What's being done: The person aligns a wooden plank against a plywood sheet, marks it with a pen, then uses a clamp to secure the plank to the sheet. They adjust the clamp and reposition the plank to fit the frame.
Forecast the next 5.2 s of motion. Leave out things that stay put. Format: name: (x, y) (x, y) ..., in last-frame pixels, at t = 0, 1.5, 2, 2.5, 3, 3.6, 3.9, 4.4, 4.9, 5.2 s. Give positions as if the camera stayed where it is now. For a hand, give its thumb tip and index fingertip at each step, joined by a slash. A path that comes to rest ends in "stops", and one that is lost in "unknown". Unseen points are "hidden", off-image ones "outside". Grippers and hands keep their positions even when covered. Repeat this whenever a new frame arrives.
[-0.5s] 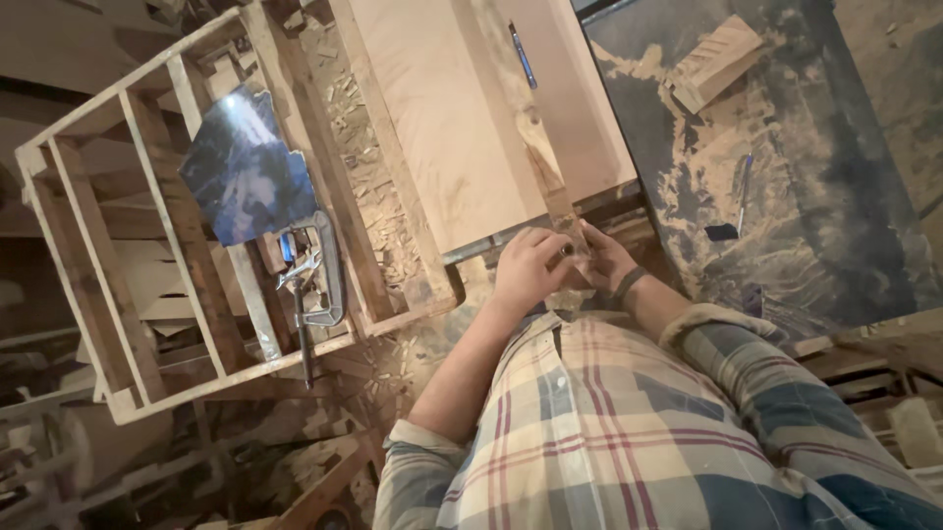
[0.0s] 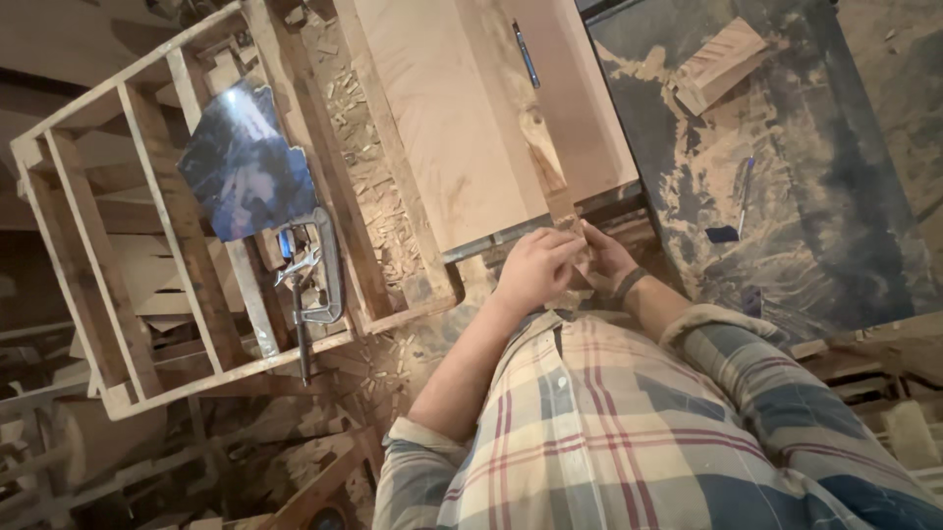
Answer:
left hand: (569, 264)/(583, 243) (568, 264)/(571, 256) (582, 265)/(571, 272) (566, 271)/(583, 251) (598, 260)/(581, 262) (579, 271)/(557, 271) (556, 267)/(554, 258) (575, 268)/(551, 255) (555, 296)/(543, 295) (525, 308)/(514, 308)
right hand: (576, 211)/(554, 221) (567, 229)/(555, 227) (577, 223)/(555, 229) (579, 212)/(560, 215) (575, 228)/(557, 224) (573, 221)/(553, 225) (573, 221)/(554, 228) (569, 223)/(550, 230) (567, 260)/(557, 230) (577, 259)/(566, 231)

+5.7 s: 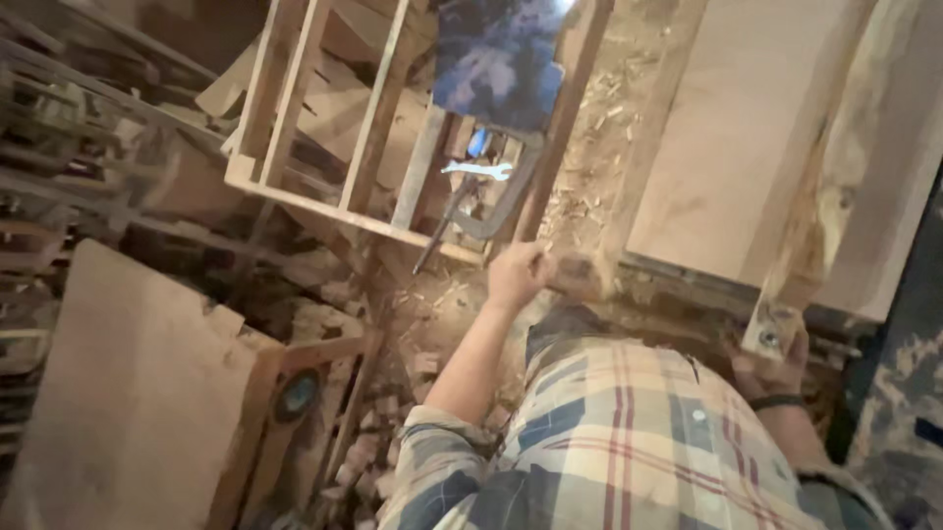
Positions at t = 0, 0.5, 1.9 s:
silver open-end wrench: (477, 171) hidden (810, 420)
left hand: (547, 258)/(544, 253) (502, 164)/(503, 160) (733, 305)/(768, 321)
right hand: (801, 313)/(776, 298) (823, 404)/(789, 385) (825, 449)/(822, 445)

